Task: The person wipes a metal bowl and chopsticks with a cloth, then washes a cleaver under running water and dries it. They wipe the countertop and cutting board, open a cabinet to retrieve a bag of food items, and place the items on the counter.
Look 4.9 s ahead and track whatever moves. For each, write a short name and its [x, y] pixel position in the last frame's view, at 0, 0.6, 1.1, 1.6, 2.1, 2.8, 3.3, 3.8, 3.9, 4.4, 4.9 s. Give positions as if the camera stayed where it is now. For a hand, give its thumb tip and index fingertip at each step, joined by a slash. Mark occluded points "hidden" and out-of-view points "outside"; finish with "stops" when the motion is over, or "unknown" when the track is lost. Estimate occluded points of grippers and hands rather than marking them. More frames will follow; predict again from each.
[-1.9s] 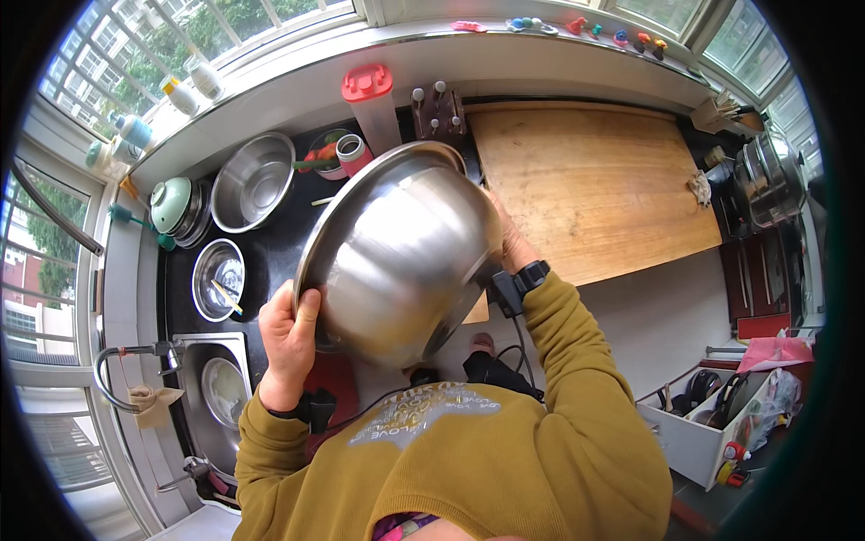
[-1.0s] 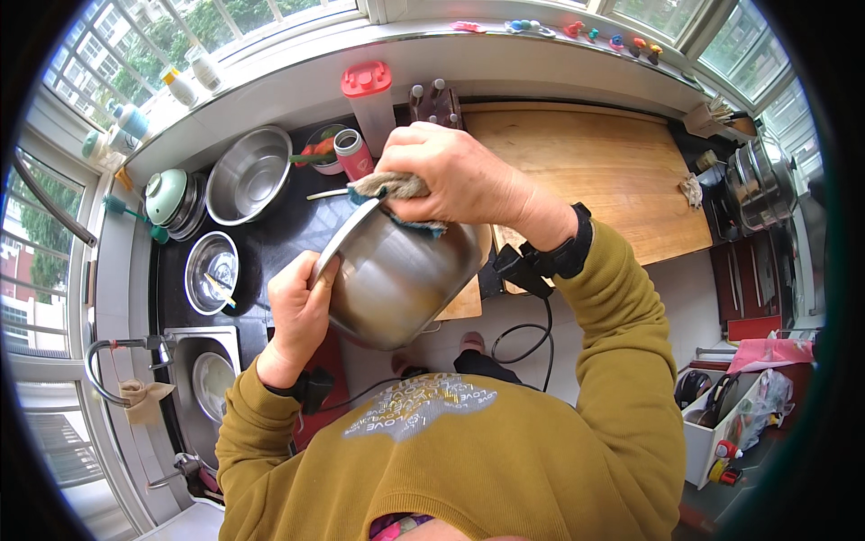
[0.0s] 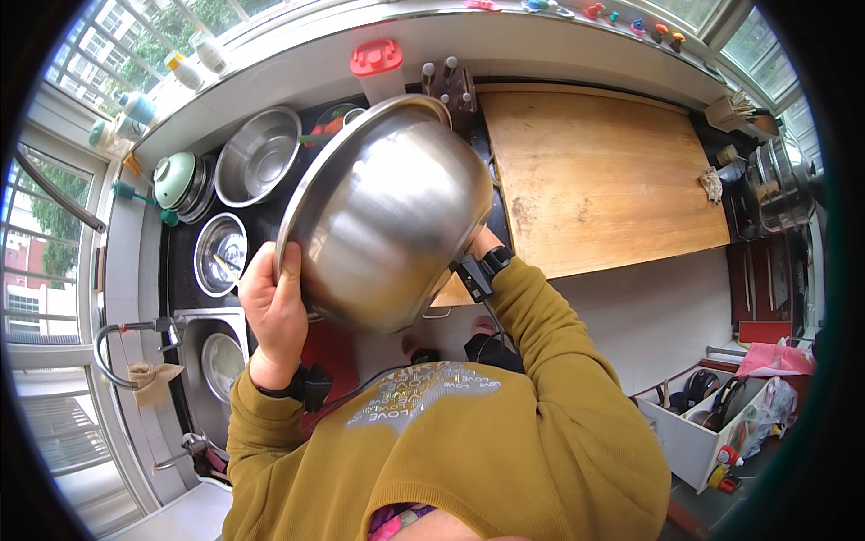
large steel bowl: [385, 216] [338, 160] [252, 186] [244, 205] [235, 245] [252, 262] [360, 249] [490, 232] [492, 227] [467, 226] [436, 218]
blue and beige cloth: [417, 223] [363, 295] [451, 218] [446, 274] [438, 206] [400, 215] [482, 297] [543, 284] [547, 286] [542, 279] [528, 279]
small wooden cutting board: [454, 289] [454, 289] [454, 289] [411, 245] [403, 224] [390, 224] [446, 192] stops
left hand: [289, 245]/[298, 270] [246, 241]/[268, 237] [175, 277]/[191, 257] [167, 299]/[185, 280] [171, 337]/[179, 316] [191, 343]/[203, 332] [286, 290]/[290, 297] [424, 257]/[419, 255] [440, 260]/[439, 254] [455, 295]/[443, 283] [410, 296]/[414, 266]
right hand: [433, 180]/[412, 182] [369, 223]/[340, 234] [446, 194]/[438, 186] [453, 298]/[430, 283] [449, 215]/[437, 196] [395, 228]/[382, 215] [494, 313]/[485, 297] [551, 261]/[542, 254] [557, 252]/[536, 259] [552, 228]/[521, 247] [522, 238]/[509, 243]

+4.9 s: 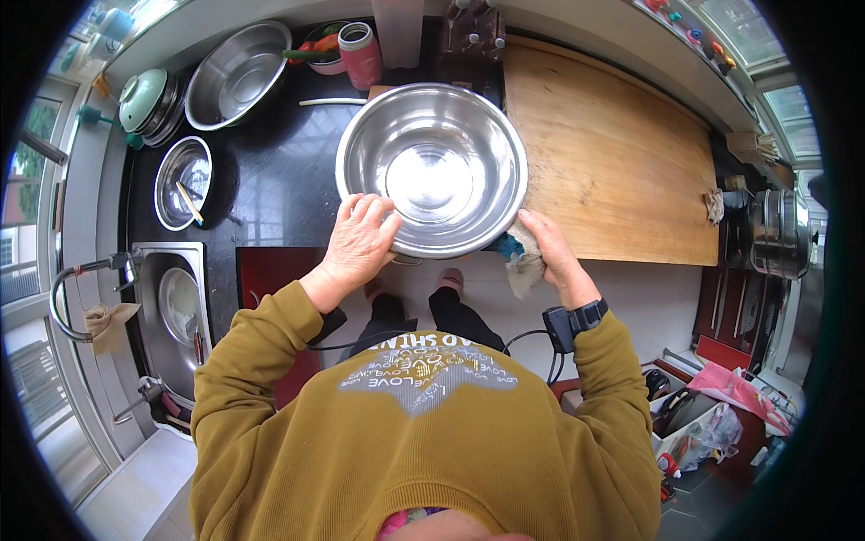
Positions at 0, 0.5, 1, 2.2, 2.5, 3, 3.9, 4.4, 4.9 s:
large steel bowl: [431, 170] [422, 165] [429, 152] [438, 140] stops
blue and beige cloth: [519, 256] [529, 208] [380, 185] [350, 227] [309, 236] [295, 225] [352, 219] [344, 231] [312, 236]
left hand: [387, 252]/[396, 220] [364, 230]/[341, 210] [364, 199]/[374, 210] [319, 206]/[354, 194] [277, 220]/[307, 196] [240, 218]/[269, 211] [203, 230]/[218, 232] [214, 208]/[229, 210] [216, 222]/[223, 225]
right hand: [523, 211]/[506, 212] [538, 168]/[533, 166] [358, 171]/[371, 156] [363, 237]/[338, 206] [317, 244]/[295, 211] [301, 185]/[286, 191] [364, 181]/[336, 197] [354, 195]/[334, 202] [320, 203]/[302, 214]

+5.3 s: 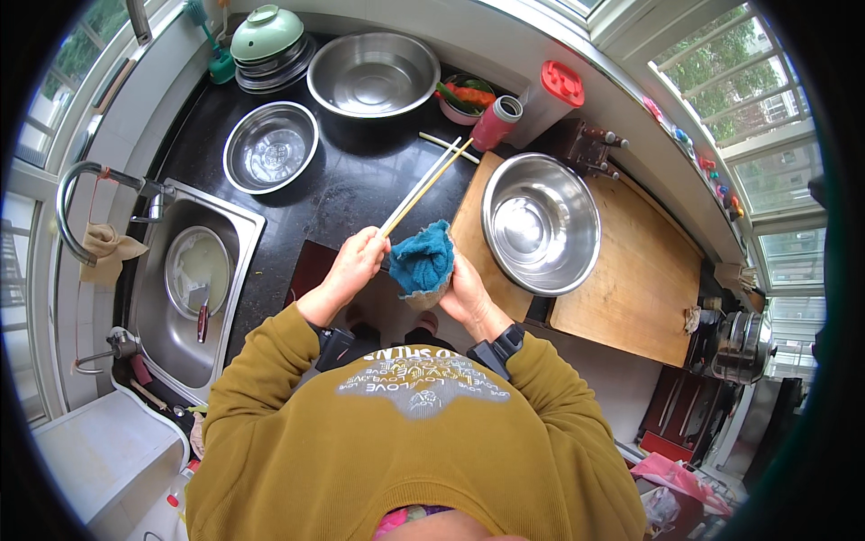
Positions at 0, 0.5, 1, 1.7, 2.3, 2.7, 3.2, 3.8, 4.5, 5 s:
blue and beige cloth: [422, 264] [407, 248] [416, 216] [401, 212] [358, 257] [381, 220] [368, 251] [403, 197] [398, 211] [381, 236]
chopsticks: [423, 188] [445, 209] [421, 211] [390, 219] [385, 211] [373, 230] [391, 208] [383, 229] [386, 233] [402, 177]
left hand: [383, 238]/[385, 252] [398, 267]/[400, 281] [384, 258]/[382, 276] [358, 260]/[359, 280] [348, 258]/[354, 276] [346, 266]/[352, 284] [347, 261]/[356, 270] [357, 272]/[357, 293] [362, 270]/[361, 291] [351, 241]/[352, 244]
right hand: [450, 237]/[423, 234] [408, 245]/[404, 231] [435, 187]/[420, 189] [417, 181]/[404, 186] [373, 221]/[363, 227] [394, 194]/[382, 202] [372, 229]/[365, 226] [415, 167]/[403, 175] [410, 187]/[396, 194] [380, 221]/[378, 221]

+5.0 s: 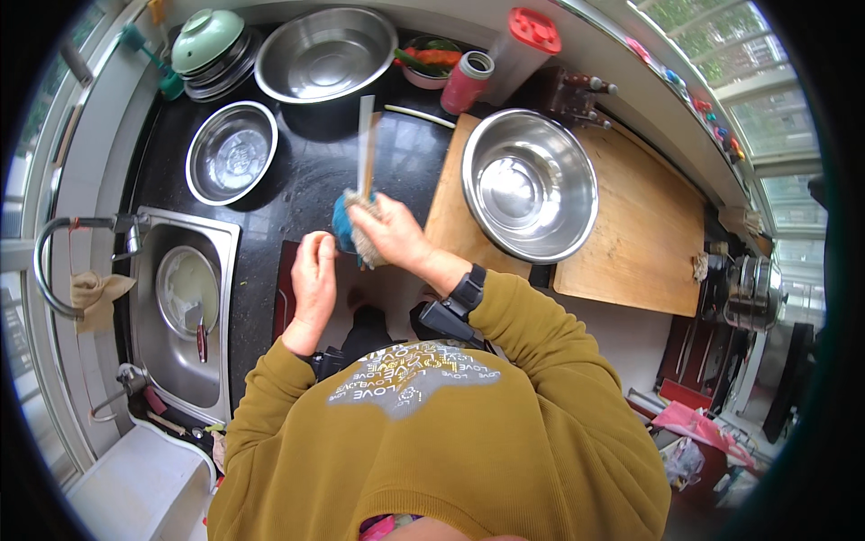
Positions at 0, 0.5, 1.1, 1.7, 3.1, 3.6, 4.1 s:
large steel bowl: [530, 185] [530, 185] [530, 185] [530, 185] [533, 183] [528, 185] [519, 165]
blue and beige cloth: [355, 226] [378, 281] [459, 288] [592, 283] [470, 189] [550, 186] [430, 219]
chopsticks: [366, 160] [327, 230] [402, 223] [605, 234] [611, 230] stops
left hand: [325, 236]/[328, 239] [344, 229]/[356, 243] [430, 226]/[438, 225] [444, 209]/[445, 213] [451, 165]/[443, 175] [444, 167]/[446, 180] [389, 244]/[393, 256]
right hand: [351, 211]/[350, 211] [367, 286]/[376, 276] [455, 291]/[456, 279] [595, 266]/[597, 273] [466, 182]/[464, 164] [566, 170]/[551, 159] [435, 203]/[427, 188]

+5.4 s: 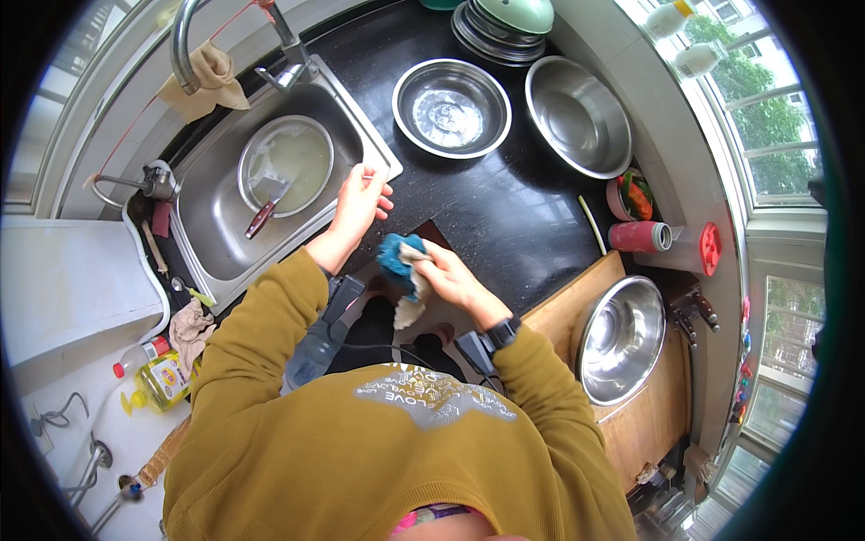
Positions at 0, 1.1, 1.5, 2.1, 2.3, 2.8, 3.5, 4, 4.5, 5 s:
blue and beige cloth: [404, 273] [575, 280] [531, 204] [467, 233] [479, 225] [502, 247] [468, 229] [493, 260] [488, 256] [460, 204]
small steel bowl: [451, 108] [482, 197] [476, 236] [480, 250] [484, 246] [489, 239] [475, 251] [482, 243] [483, 241] [487, 231]
left hand: [385, 168]/[383, 176] [427, 177]/[428, 175] [449, 186]/[446, 187] [462, 192]/[459, 190] [461, 196]/[457, 190] [461, 194]/[456, 195] [448, 200]/[444, 195] [449, 199]/[446, 199] [447, 199]/[442, 201] [443, 197]/[438, 201]
right hand: [414, 264]/[400, 251] [594, 281]/[586, 252] [549, 185]/[541, 171] [468, 212]/[473, 169] [478, 193]/[495, 183] [531, 243]/[539, 249] [473, 198]/[483, 185] [524, 259]/[538, 254] [492, 270]/[501, 245] [441, 229]/[448, 209]

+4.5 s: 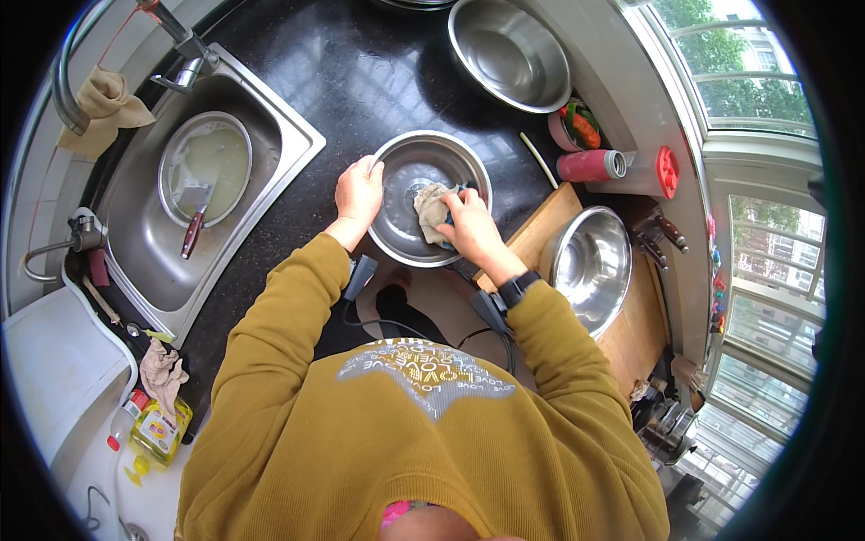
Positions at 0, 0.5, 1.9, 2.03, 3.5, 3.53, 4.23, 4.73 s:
blue and beige cloth: [435, 212] [395, 165] [415, 285] [430, 215] [476, 188] [479, 180] [434, 172] [467, 169]
small steel bowl: [427, 199] [429, 187] [427, 192] [424, 202] [432, 220] [435, 216] [418, 239] [427, 219]
left hand: [380, 162]/[375, 165] [375, 160]/[371, 166] [382, 164]/[374, 171] [379, 165]/[371, 170] [396, 145]/[394, 163] [399, 147]/[396, 169] [417, 188]/[416, 188] [404, 186]/[396, 212]
right hand: [441, 226]/[446, 198] [379, 195]/[383, 172] [424, 246]/[425, 241] [443, 182]/[446, 172] [464, 229]/[449, 188] [468, 215]/[454, 175] [428, 190]/[436, 162] [485, 146]/[469, 137]

